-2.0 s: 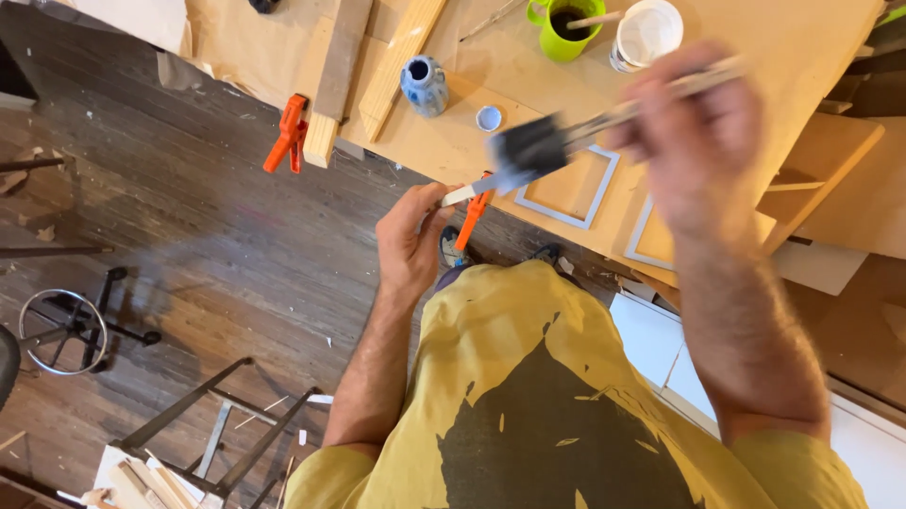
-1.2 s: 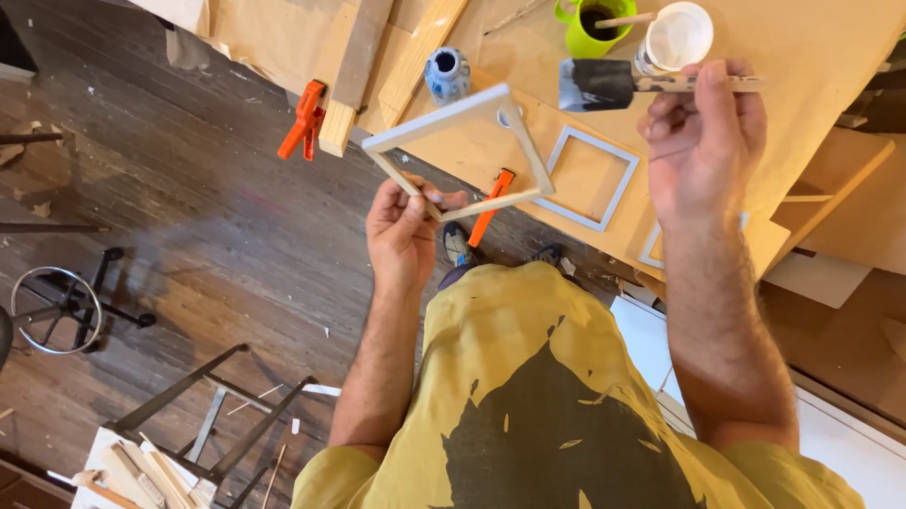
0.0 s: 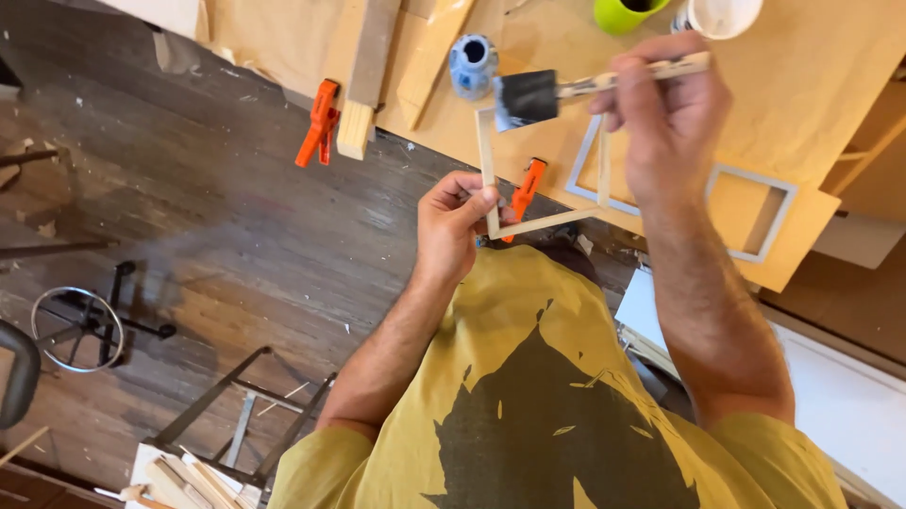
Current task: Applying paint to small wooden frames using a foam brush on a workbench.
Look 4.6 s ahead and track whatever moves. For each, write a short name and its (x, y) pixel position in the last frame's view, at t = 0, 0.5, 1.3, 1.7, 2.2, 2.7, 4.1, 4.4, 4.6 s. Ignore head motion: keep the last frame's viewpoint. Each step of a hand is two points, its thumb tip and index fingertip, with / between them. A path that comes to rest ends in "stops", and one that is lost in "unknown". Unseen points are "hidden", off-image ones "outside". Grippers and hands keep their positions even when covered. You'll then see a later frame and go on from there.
black foam brush with wooden handle: (597, 83) (659, 87) (725, 86) (679, 109) (703, 113) (734, 115) (837, 136) (777, 165) (774, 205)
small square wooden frame: (546, 158) (605, 167) (633, 172) (627, 180) (639, 185) (641, 188) (621, 178) (613, 169) (604, 165)
left hand: (493, 190)/(488, 191) (552, 195)/(544, 196) (577, 202)/(569, 204) (572, 208)/(567, 210) (582, 214)/(576, 212) (583, 217)/(576, 216) (562, 216)/(559, 218) (554, 212)/(549, 213) (546, 210)/(542, 210)
right hand: (629, 58)/(628, 67) (696, 66)/(693, 66) (765, 64)/(761, 65) (716, 86)/(712, 81) (744, 92)/(742, 87) (764, 103)/(753, 92) (888, 118)/(890, 120) (801, 147)/(802, 169) (798, 173)/(788, 196)

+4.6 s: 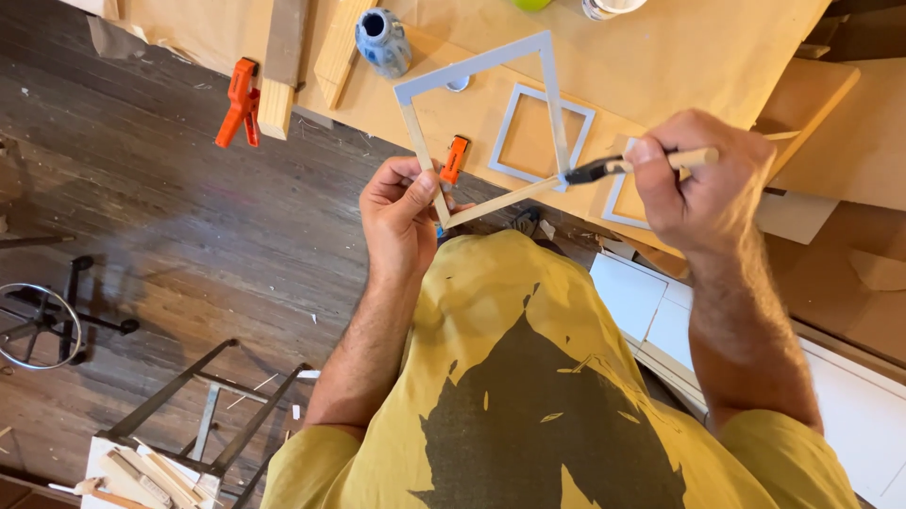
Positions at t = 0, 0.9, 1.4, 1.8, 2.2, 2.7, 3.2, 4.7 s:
black foam brush with wooden handle: (634, 164) (619, 71) (630, 75) (673, 136) (496, 77) (488, 74) (533, 115) (585, 106)
small square wooden frame: (486, 130) (483, 135) (489, 131) (452, 118) (364, 136) (364, 147) (465, 101) (540, 107)
left hand: (432, 176)/(431, 177) (427, 180)/(427, 177) (431, 176)/(430, 175) (402, 174)/(402, 172) (328, 198)/(330, 188) (319, 192)/(292, 176) (416, 156)/(415, 149) (478, 161)/(474, 162)
right hand: (649, 131)/(648, 155) (633, 72)/(627, 75) (642, 81)/(635, 82) (701, 112)/(685, 128) (501, 79)/(498, 71) (495, 77)/(494, 67) (536, 116)/(556, 108) (576, 116)/(611, 135)

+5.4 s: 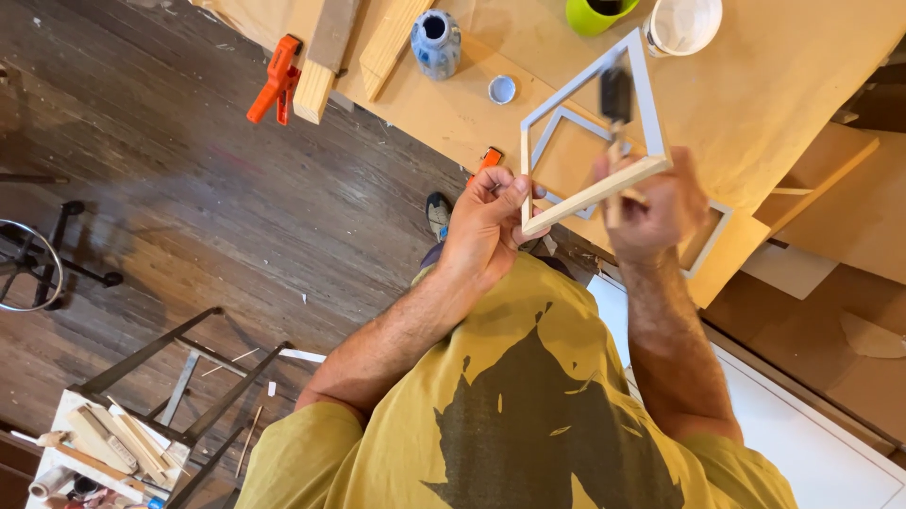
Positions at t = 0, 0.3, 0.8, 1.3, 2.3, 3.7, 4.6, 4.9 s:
black foam brush with wooden handle: (616, 139) (612, 133) (724, 169) (596, 158) (590, 181) (585, 186) (576, 207) (587, 198)
small square wooden frame: (595, 137) (595, 138) (541, 100) (565, 110) (550, 137) (582, 147) (580, 139) (576, 138)
left hand: (518, 179)/(511, 182) (516, 179)/(509, 181) (507, 150)/(487, 121) (534, 173)/(520, 151) (525, 193)/(512, 170) (512, 189)/(503, 179) stops
right hand: (596, 159)/(625, 187) (589, 155)/(614, 180) (730, 168)/(750, 183) (579, 149)/(616, 145) (570, 186)/(596, 197) (591, 164)/(616, 173) (572, 194)/(592, 207) (579, 188)/(604, 194)

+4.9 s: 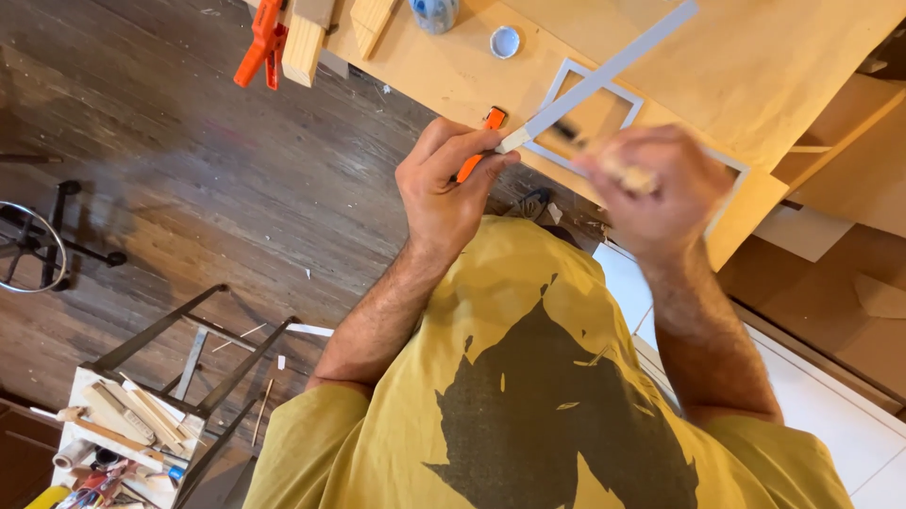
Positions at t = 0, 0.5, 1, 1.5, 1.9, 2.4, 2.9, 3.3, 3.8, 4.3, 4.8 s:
black foam brush with wooden handle: (596, 154) (690, 163) (598, 168) (547, 184) (672, 119) (594, 180) (684, 127) (653, 21) (713, 131) (718, 155) (754, 117)
small square wooden frame: (585, 86) (479, 50) (471, 54) (474, 65) (479, 65) (494, 70) (493, 65) (517, 75) (499, 75) stops
left hand: (516, 151)/(501, 134) (443, 120)/(432, 105) (439, 129)/(426, 119) (439, 135)/(430, 124) (443, 142)/(430, 135) (452, 143)/(437, 139) (450, 143)/(435, 135) (466, 153)/(451, 141) (454, 149)/(440, 138) stops
right hand: (587, 143)/(614, 150) (716, 147)/(723, 151) (594, 163)/(618, 154) (531, 197)/(555, 210) (655, 122)/(688, 121) (593, 183)/(611, 177) (680, 127)/(699, 122) (666, 36)/(656, 20) (729, 131)/(724, 122) (732, 154)/(737, 152) (771, 119)/(781, 120)

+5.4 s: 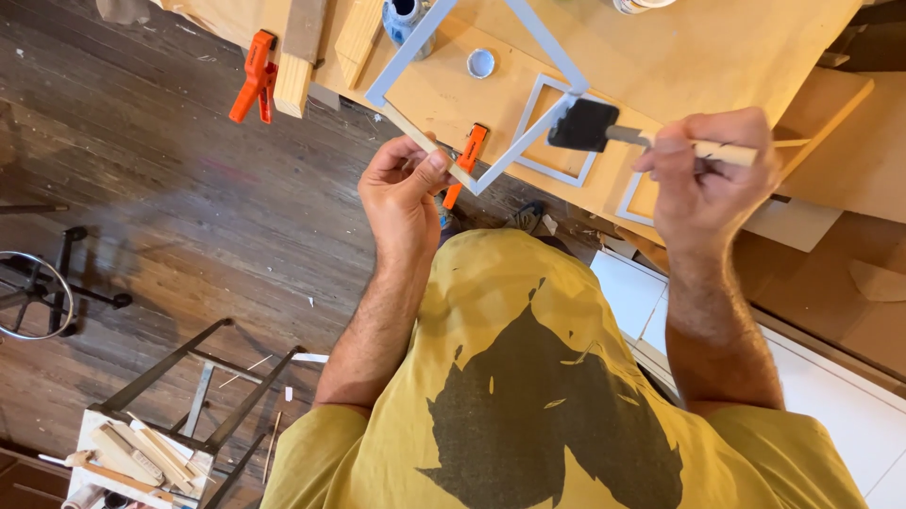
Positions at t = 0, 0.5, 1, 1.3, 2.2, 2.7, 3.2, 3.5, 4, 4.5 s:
black foam brush with wooden handle: (646, 140) (666, 143) (697, 95) (652, 105) (546, 88) (577, 65) (601, 31) (621, 3) (683, 110) (501, 40)
small square wooden frame: (477, 85) (476, 79) (477, 84) (499, 97) (515, 129) (522, 115) (497, 127) (466, 127) (440, 119) (427, 140)
left hand: (442, 156)/(427, 149) (443, 152)/(427, 146) (443, 156)/(427, 146) (463, 170)/(446, 162) (477, 187)/(463, 176) (465, 176)/(455, 170) (443, 174)/(438, 168) (434, 172)/(430, 155) (419, 168)/(419, 153) (407, 189)/(413, 172)
right hand: (684, 128)/(702, 122) (683, 136)/(688, 144) (718, 91)/(728, 87) (654, 84)/(654, 92) (562, 84)/(550, 79) (622, 10)/(613, 16) unknown

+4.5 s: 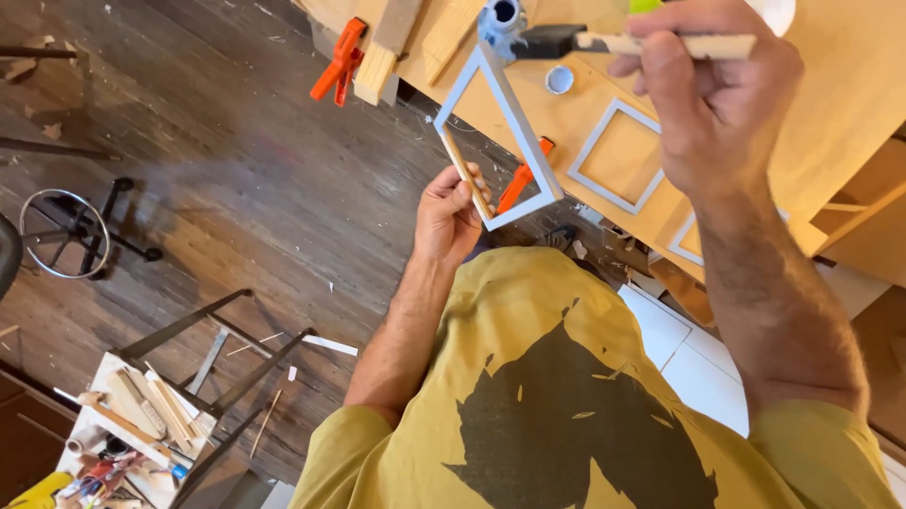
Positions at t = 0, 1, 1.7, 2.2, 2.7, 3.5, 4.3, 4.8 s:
black foam brush with wooden handle: (623, 45) hidden (624, 147) (704, 189) (799, 167) (654, 247) (656, 246) (640, 255)
small square wooden frame: (497, 140) (479, 141) (472, 104) (526, 70) (597, 94) (594, 91) (589, 83) (599, 89)
left hand: (470, 184)/(477, 169) (443, 177)/(454, 163) (436, 146)/(447, 133) (473, 124)/(487, 117) (516, 141)/(528, 136) (522, 147)/(533, 142) (524, 142)/(537, 133) (530, 146)/(539, 141)

